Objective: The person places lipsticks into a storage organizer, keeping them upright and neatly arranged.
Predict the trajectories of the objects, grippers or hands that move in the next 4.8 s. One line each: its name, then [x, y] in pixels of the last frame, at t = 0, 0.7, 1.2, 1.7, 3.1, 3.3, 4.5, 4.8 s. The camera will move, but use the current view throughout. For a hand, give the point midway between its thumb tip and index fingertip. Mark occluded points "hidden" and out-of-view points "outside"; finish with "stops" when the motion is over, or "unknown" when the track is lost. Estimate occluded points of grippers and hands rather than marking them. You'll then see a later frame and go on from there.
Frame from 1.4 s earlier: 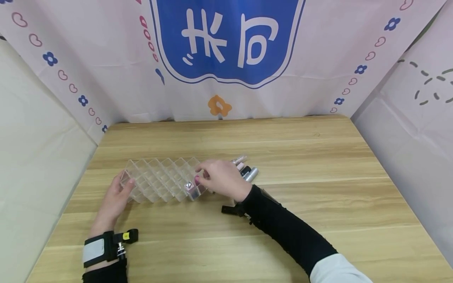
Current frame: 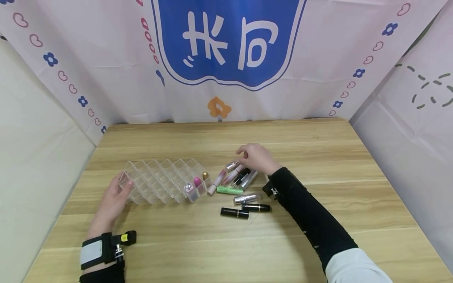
metallic rose-gold lipstick: [235, 164] [237, 163] [237, 163] [236, 163] [229, 154] [221, 156] [200, 162] [200, 163]
right hand: [231, 157] [234, 159] [233, 161] [234, 162] [219, 152] [212, 154] [190, 159] [191, 160]

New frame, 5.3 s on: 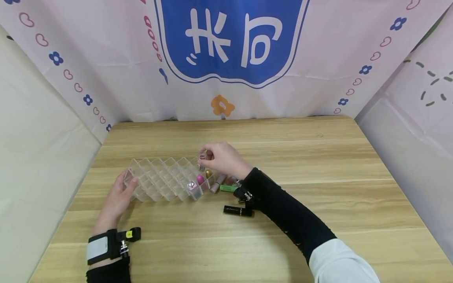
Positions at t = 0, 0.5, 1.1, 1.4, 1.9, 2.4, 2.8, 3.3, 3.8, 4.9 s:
right hand: [193, 159] [192, 161] [192, 164] [192, 165] [193, 164] [202, 163] [209, 168] [212, 181] [210, 188] [209, 191]

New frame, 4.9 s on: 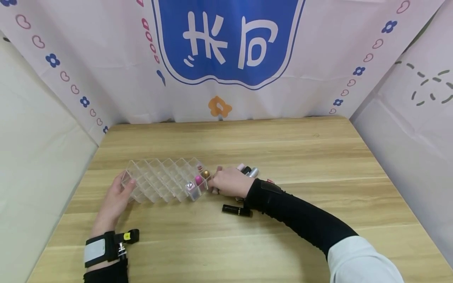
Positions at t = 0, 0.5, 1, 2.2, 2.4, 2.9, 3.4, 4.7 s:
pink lip gloss with pale cap: [214, 185] [214, 186] [214, 181] [219, 165] [217, 163] [205, 160] [196, 161] [191, 170]
right hand: [207, 191] [207, 191] [207, 184] [211, 163] [210, 161] [197, 157] [188, 159] [183, 169]

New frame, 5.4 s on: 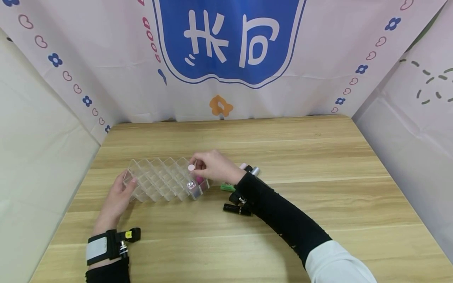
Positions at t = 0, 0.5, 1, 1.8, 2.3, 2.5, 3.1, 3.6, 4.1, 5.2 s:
pink lip gloss with pale cap: [242, 167] [242, 167] [242, 167] [242, 167] [242, 167] [242, 167] [242, 167] [242, 167] [242, 167] [233, 171]
right hand: [185, 171] [185, 172] [185, 173] [185, 170] [194, 168] [201, 168] [219, 176] [226, 186] [229, 189] [226, 190]

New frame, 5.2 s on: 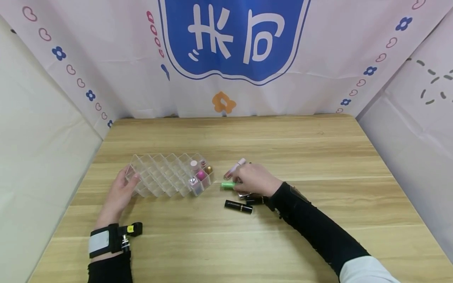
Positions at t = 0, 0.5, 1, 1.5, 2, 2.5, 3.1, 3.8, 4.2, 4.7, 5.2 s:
green lip balm tube: [233, 186] [231, 182] [228, 178] [222, 174] [211, 168] [201, 166] [195, 167] [193, 169] [193, 170] [192, 170] [190, 172]
right hand: [228, 187] [225, 184] [222, 179] [215, 175] [202, 170] [192, 168] [186, 167] [183, 168] [183, 170] [181, 173] [179, 174]

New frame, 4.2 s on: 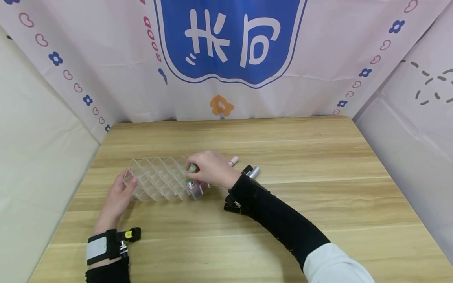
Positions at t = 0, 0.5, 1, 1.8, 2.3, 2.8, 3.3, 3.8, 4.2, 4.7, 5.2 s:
green lip balm tube: [191, 173] [190, 173] [188, 175] [184, 177] stops
right hand: [181, 173] [179, 176] [177, 178] [176, 178] [176, 179] [176, 179] [176, 179] [177, 177] [180, 174] [190, 168] [200, 166]

